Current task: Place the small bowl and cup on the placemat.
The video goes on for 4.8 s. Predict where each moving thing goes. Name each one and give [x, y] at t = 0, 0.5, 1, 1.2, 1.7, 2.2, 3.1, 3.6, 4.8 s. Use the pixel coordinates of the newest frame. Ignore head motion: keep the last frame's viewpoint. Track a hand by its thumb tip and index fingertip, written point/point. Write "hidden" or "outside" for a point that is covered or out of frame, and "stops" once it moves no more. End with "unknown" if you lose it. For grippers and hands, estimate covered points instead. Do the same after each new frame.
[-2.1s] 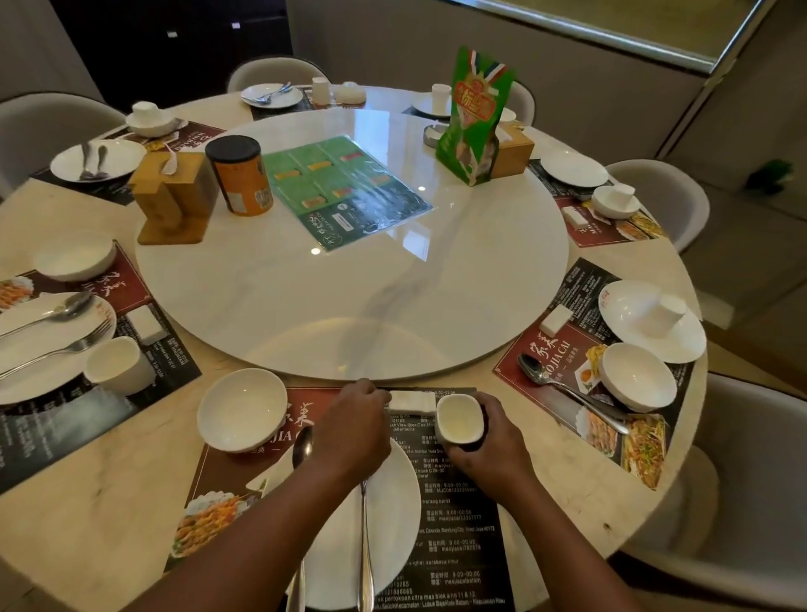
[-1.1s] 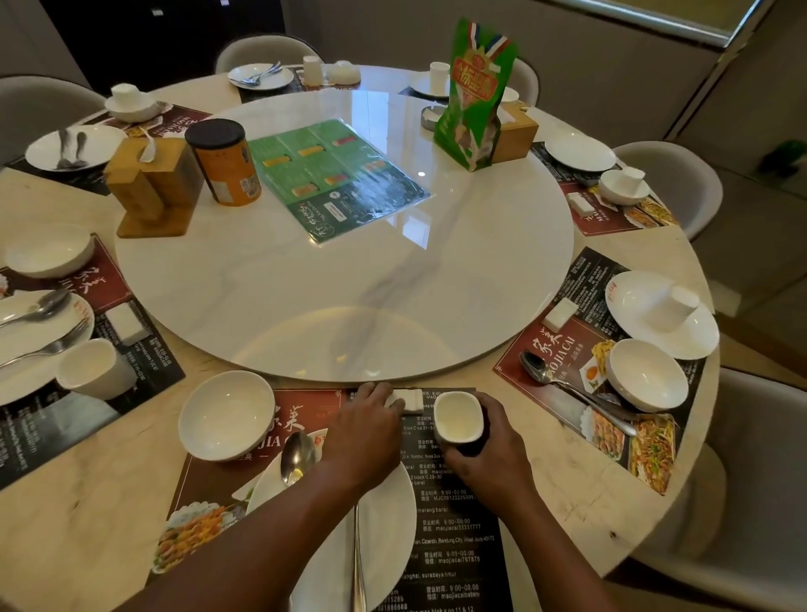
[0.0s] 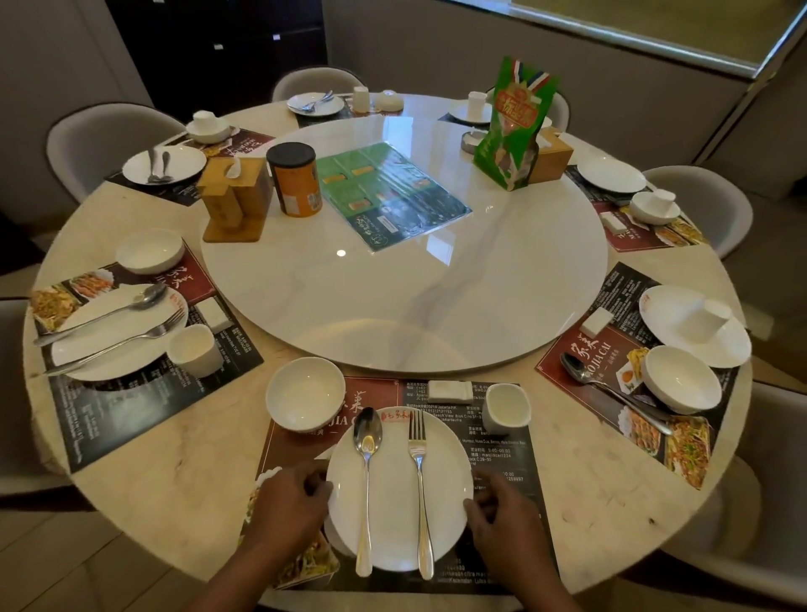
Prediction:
white plate with red logo: [400, 488] [402, 471] [402, 471] [402, 471] [402, 471] [403, 472] [401, 473] [399, 465] [399, 465]
metal spoon: [366, 480] [371, 463] [370, 463] [370, 463] [370, 466] [370, 464] [367, 468] [374, 460] [374, 460]
metal fork: [421, 490] [424, 473] [423, 473] [423, 472] [423, 473] [425, 474] [421, 476] [415, 464] [415, 464]
left hand: [329, 487]/[341, 469] [335, 469]/[348, 453] [356, 467]/[342, 434] [377, 483]/[350, 437] [379, 491]/[352, 438] [341, 475]/[352, 438] [339, 473]/[343, 440] [381, 492]/[380, 463] [666, 442]/[645, 415]
right hand: [465, 502]/[466, 470] [467, 483]/[469, 453] [433, 479]/[443, 475] [417, 481]/[432, 495] [419, 482]/[430, 493] [464, 483]/[468, 464] [471, 495]/[474, 477] [561, 579]/[563, 572] [738, 398]/[723, 389]

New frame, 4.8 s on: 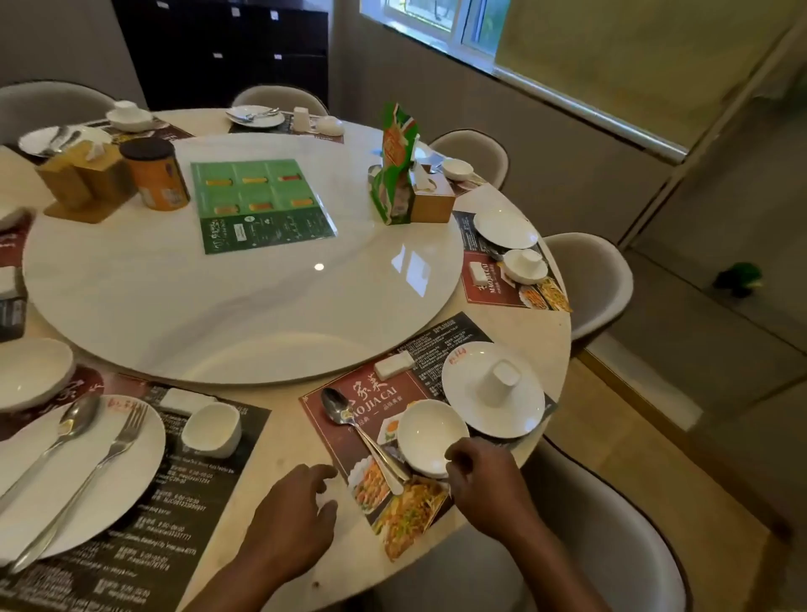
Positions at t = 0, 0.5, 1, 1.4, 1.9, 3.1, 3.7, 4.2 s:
white chopstick rest: [393, 365] [392, 365] [428, 342] [434, 337] stops
metal spoon: [361, 434] [361, 434] [361, 434] [361, 434] [361, 434] [361, 434] [347, 429] [358, 459]
metal fork: [373, 459] [373, 459] [373, 459] [373, 459] [373, 459] [373, 459] [391, 478] [410, 499]
left hand: [342, 495]/[342, 463] [349, 427]/[346, 404] [347, 422]/[337, 401] [367, 440]/[351, 419] [371, 437]/[353, 418] [337, 447]/[331, 441] [328, 463]/[320, 451] [332, 462]/[327, 455]
right hand: [447, 465]/[442, 453] [406, 366]/[398, 344] [444, 340]/[431, 331] [447, 338]/[433, 322] [447, 342]/[434, 321] [373, 416]/[363, 411] [359, 434]/[354, 423] [363, 463]/[362, 439]

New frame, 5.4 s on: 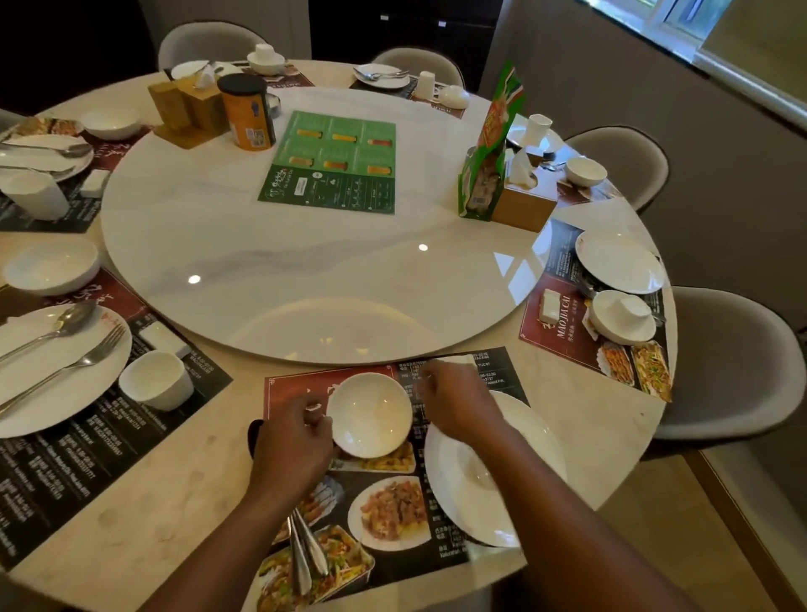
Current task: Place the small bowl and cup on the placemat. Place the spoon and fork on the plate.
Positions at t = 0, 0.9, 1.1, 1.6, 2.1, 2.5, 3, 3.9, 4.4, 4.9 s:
metal spoon: [290, 511] [304, 499] [304, 499] [282, 495] [293, 496] [321, 530] [336, 527] stops
metal fork: [296, 549] [401, 582] [401, 582] [285, 556] [325, 542] [346, 535] [364, 529] stops
small white bowl: [369, 415] [369, 415] [369, 415] [369, 415] [369, 415] [369, 415] [364, 413] [293, 404] stops
white plate with red logo: [494, 469] [482, 483] stops
left hand: [328, 416]/[319, 391] [420, 505]/[415, 481] [340, 492]/[338, 480] [236, 481]/[236, 462] [231, 485]/[229, 464] [266, 471]/[268, 446] [329, 409]/[327, 386] [250, 415]/[252, 386] [320, 435]/[327, 416] [451, 443]/[447, 428]
right hand: [421, 379]/[419, 372] [526, 445]/[525, 418] [492, 409]/[490, 385] [287, 492]/[286, 463] [307, 497]/[300, 481] [328, 526]/[319, 508] [336, 461]/[388, 364] [259, 455]/[309, 362] [417, 456]/[420, 399] [476, 482]/[464, 424]

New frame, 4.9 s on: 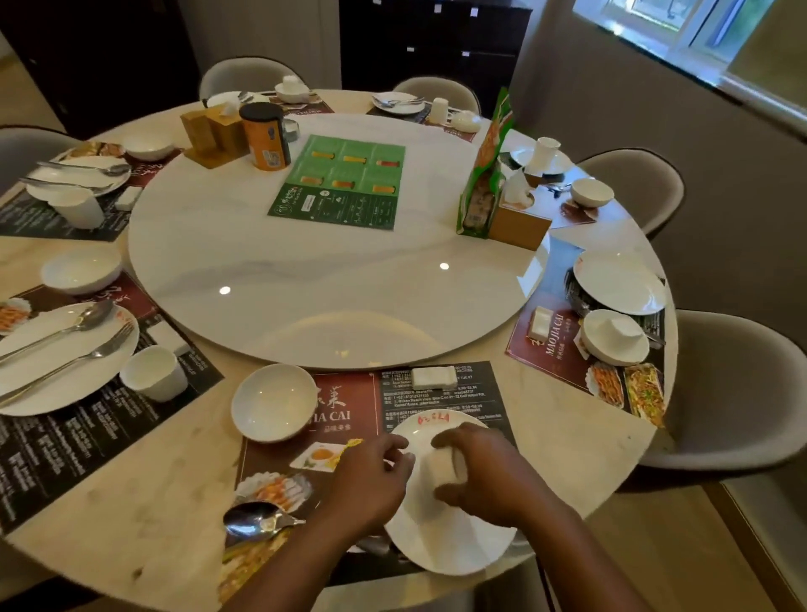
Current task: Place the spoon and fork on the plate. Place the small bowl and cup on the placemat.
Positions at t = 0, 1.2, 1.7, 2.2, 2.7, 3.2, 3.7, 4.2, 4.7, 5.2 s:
metal spoon: [293, 521] [293, 521] [284, 521] [257, 516] [228, 531] [333, 505] [423, 488] [424, 484] [424, 487] [414, 488]
metal fork: [332, 530] [332, 530] [294, 520] [288, 518] [299, 510] [426, 492] [466, 479] [469, 484] [471, 484] [466, 490]
small white cup: [448, 464] [378, 391] [385, 390] stops
left hand: [412, 447]/[412, 433] [240, 499]/[236, 472] [229, 547]/[227, 538] [266, 523]/[278, 525] [228, 513]/[237, 523] [342, 508]/[338, 499] [428, 481]/[430, 488] [428, 476]/[428, 475] [425, 474]/[416, 467] [370, 488]/[364, 468]
right hand: [435, 488]/[430, 431] [370, 402]/[367, 355] [304, 523]/[297, 509] [296, 525]/[284, 514] [310, 522]/[303, 504] [416, 489]/[415, 467] [463, 468]/[464, 451] [468, 470]/[469, 453] [470, 470]/[474, 452] [503, 479]/[498, 448]

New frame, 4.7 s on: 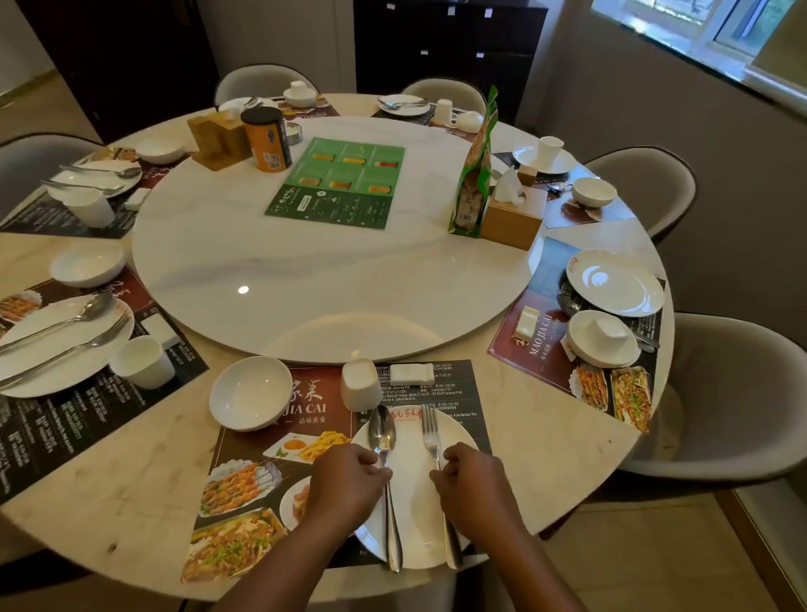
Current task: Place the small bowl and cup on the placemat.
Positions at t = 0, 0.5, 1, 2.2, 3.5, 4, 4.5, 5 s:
metal spoon: [387, 480] [377, 481] [327, 482] [326, 481] [326, 481] [326, 481] [326, 482] [327, 448]
metal fork: [440, 481] [432, 486] [383, 487] [383, 487] [383, 487] [383, 487] [383, 487] [380, 454]
small white cup: [361, 385] [361, 385] [361, 385] [376, 373] [459, 389] stops
white plate with red logo: [416, 487] [406, 489] [357, 491] [355, 491] [355, 491] [355, 491] [356, 491] [356, 457]
left hand: [390, 467]/[382, 460] [334, 478]/[331, 459] [281, 483]/[289, 465] [344, 368]/[353, 376] [306, 432]/[301, 413] [287, 456]/[279, 434] [282, 493]/[292, 456] [287, 461]/[295, 428]
right hand: [436, 465]/[444, 448] [469, 476]/[467, 446] [423, 475]/[422, 452] [362, 392]/[381, 346] [444, 408]/[464, 367] [445, 414]/[467, 366] [424, 487]/[426, 465] [421, 457]/[422, 436]

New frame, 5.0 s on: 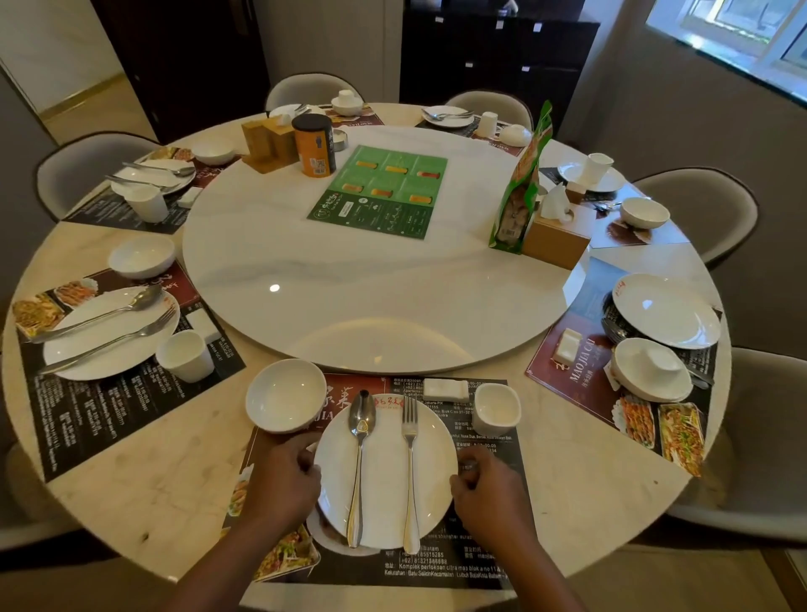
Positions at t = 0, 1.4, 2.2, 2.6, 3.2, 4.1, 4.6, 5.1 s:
metal fork: [411, 471] [411, 463] [410, 453] stops
white chopstick rest: [567, 346] [567, 346] [567, 346] [567, 346] [565, 348] [599, 281] [614, 274] [627, 271]
left hand: [318, 469]/[327, 435] [315, 467]/[318, 440] [485, 497]/[488, 475] [602, 472]/[600, 451] [585, 391]/[574, 370] [580, 338]/[566, 324] [616, 364]/[598, 360] [641, 376]/[634, 355]
right hand: [453, 478]/[455, 457] [458, 476]/[463, 459] [636, 536]/[623, 513] [677, 411]/[663, 399] [572, 357]/[577, 325] [597, 290]/[608, 264] [612, 281]/[606, 266] [644, 345]/[624, 343]

